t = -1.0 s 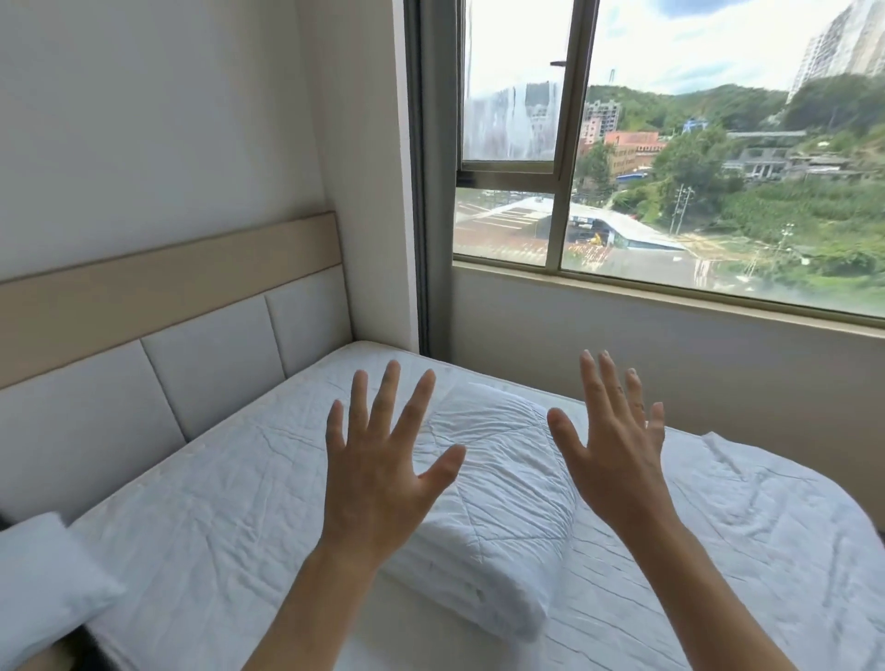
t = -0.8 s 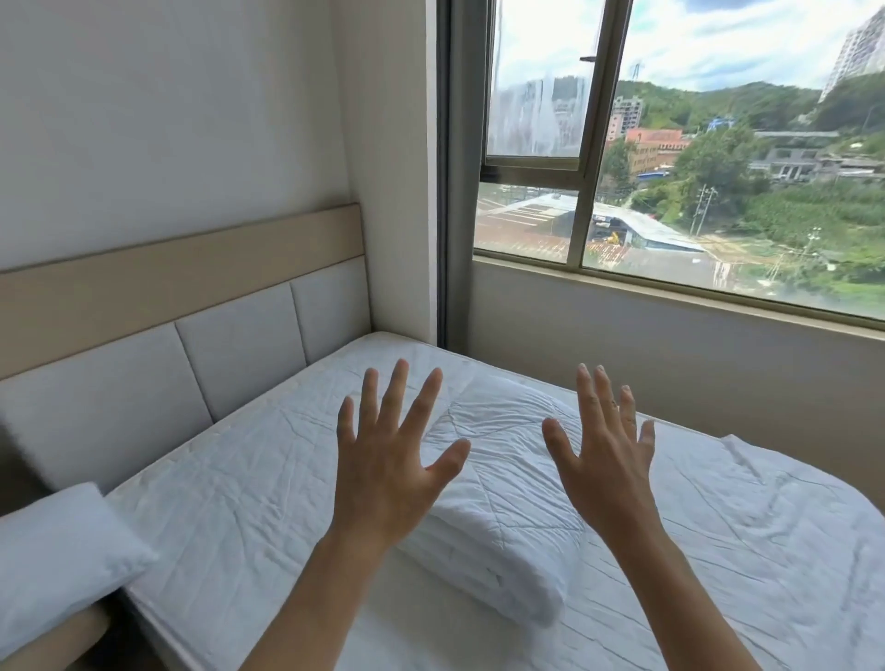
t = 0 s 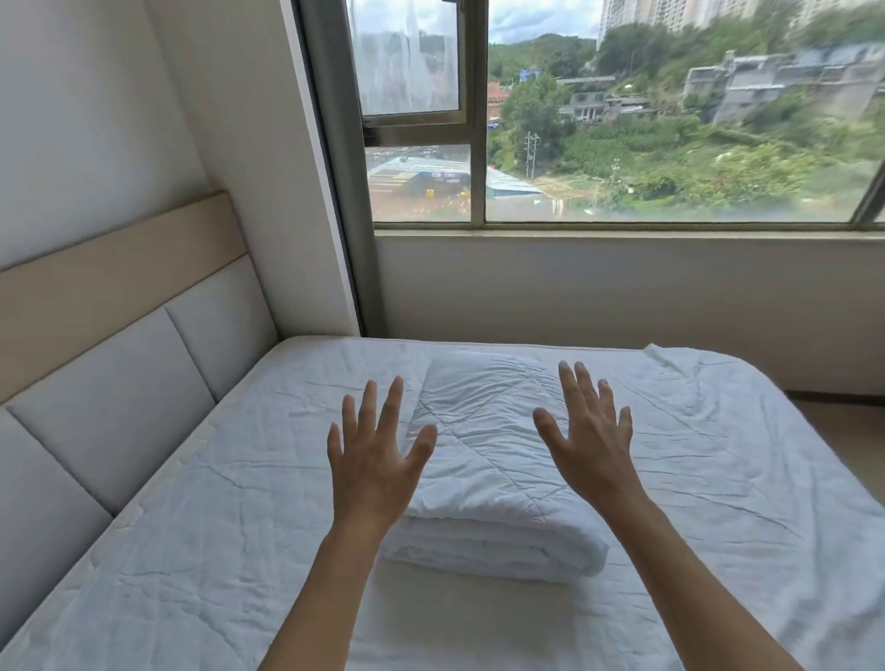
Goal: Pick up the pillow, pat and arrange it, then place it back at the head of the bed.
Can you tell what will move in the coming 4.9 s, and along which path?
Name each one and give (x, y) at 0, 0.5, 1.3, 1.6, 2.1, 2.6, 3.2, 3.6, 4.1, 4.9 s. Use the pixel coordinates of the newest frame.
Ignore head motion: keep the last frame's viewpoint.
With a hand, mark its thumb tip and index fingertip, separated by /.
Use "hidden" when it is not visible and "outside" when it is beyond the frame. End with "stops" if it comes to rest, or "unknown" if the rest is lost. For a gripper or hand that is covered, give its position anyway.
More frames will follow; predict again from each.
folded white quilt: (491, 463) (491, 463) (497, 460) (495, 464) (456, 446) (298, 441) (195, 438) (204, 445) stops
left hand: (430, 426)/(395, 375) (441, 401)/(411, 398) (443, 440)/(419, 451) (434, 444)/(416, 456) (392, 431)/(381, 437) (225, 432)/(216, 438) (140, 427)/(134, 428) (153, 440)/(144, 441) (183, 446)/(183, 426) (75, 431)/(65, 403)
right hand: (539, 406)/(565, 360) (526, 412)/(556, 411) (551, 441)/(563, 470) (554, 454)/(564, 475) (528, 459)/(536, 478) (372, 444)/(377, 457) (261, 438)/(270, 448) (259, 427)/(284, 439) (220, 421)/(236, 401) (140, 424)/(178, 391)

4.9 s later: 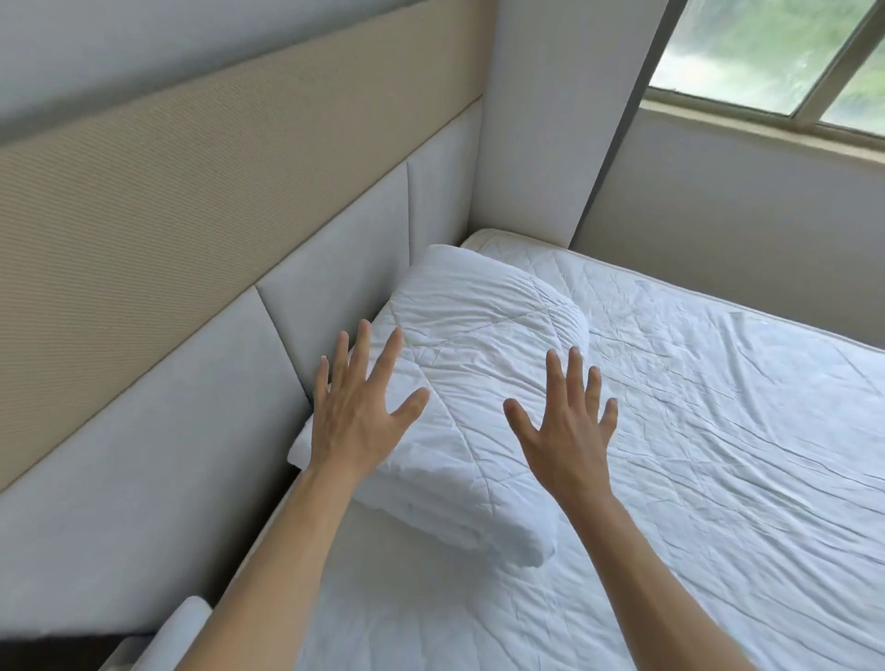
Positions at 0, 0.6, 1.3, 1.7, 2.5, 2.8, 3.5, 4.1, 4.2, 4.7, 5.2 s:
white pillow: hidden outside outside outside outside outside outside (410, 471) (416, 412) (449, 351) (444, 343)
left hand: (422, 388)/(394, 330) outside outside outside outside outside outside (330, 340)/(312, 329) (355, 281)/(334, 274) (407, 291)/(382, 300) (405, 285)/(377, 265)
right hand: (510, 399)/(553, 353) outside outside outside outside outside outside (546, 417)/(541, 390) (538, 352)/(534, 335) (504, 326)/(509, 328) (503, 309)/(544, 303)

